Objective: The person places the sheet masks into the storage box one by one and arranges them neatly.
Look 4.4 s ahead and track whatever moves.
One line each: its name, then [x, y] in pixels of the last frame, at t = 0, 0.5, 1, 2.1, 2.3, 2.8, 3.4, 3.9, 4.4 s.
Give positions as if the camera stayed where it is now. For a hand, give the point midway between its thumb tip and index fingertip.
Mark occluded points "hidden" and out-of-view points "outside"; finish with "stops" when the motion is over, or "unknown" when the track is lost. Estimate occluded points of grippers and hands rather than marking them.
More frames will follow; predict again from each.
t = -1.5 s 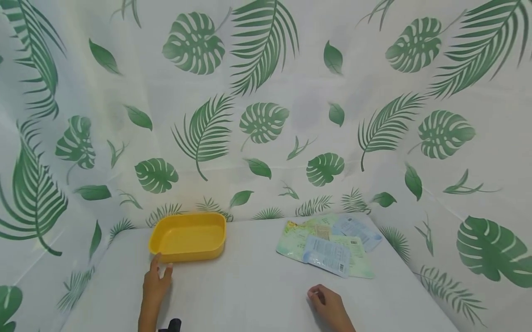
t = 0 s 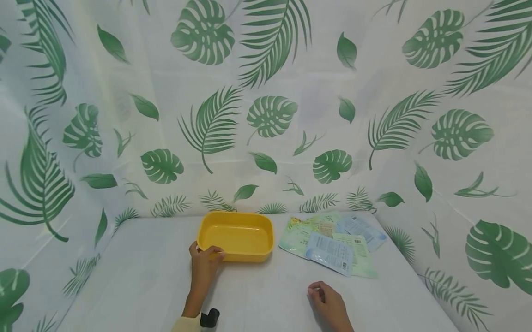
yellow plastic storage box: [236, 237] [248, 241] stops
right hand: [318, 288] [318, 288] [318, 287] [345, 267] [354, 267] [353, 268] [356, 271] [361, 270] [361, 270]

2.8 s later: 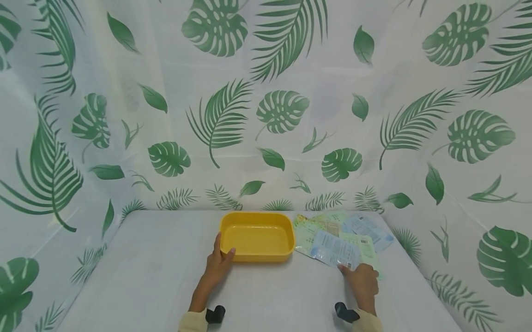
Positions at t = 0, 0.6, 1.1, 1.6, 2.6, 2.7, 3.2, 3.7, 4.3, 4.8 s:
light blue sheet mask packet: [336, 252] [335, 253] [337, 255] [337, 256] [309, 228] [299, 229] [266, 235] [257, 239] [248, 240] [247, 241]
right hand: [359, 269] [362, 271] [367, 271] [367, 270] [338, 238] [329, 236] [293, 235] [284, 240] [276, 243] [275, 247]

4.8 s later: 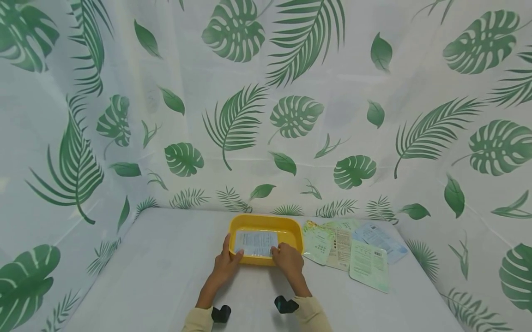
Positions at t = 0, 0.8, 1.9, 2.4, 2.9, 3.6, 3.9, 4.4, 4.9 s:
right hand: [283, 251] [284, 248] [285, 247] [286, 250] [306, 252] [386, 283] [390, 287] [388, 285] [392, 287]

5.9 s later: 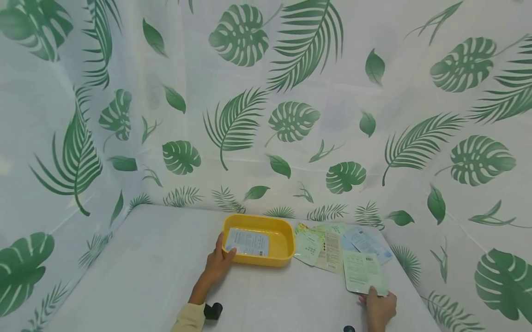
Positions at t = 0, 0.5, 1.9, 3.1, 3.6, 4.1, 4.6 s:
pale green sheet mask packet with text: [364, 273] [358, 259] [293, 235] [258, 241] [249, 242] stops
right hand: [388, 290] [385, 274] [321, 237] [286, 233] [281, 242] [277, 244] [275, 243]

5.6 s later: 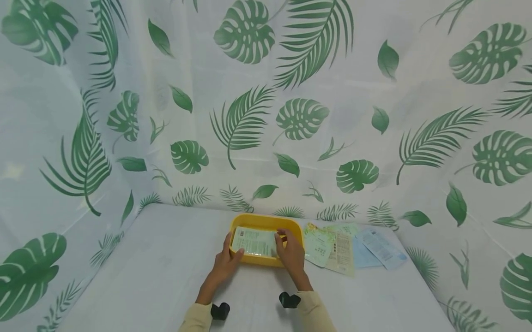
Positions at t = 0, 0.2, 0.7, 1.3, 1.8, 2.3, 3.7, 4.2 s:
right hand: [285, 232] [291, 233] [335, 254] [338, 263] [334, 264] [332, 264] [351, 267] [347, 266]

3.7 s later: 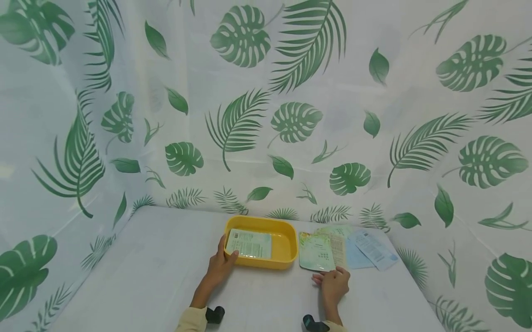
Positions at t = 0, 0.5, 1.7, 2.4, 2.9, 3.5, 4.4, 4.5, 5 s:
right hand: [345, 268] [340, 267] [340, 264] [340, 265] [340, 265] [341, 265] [342, 261] stops

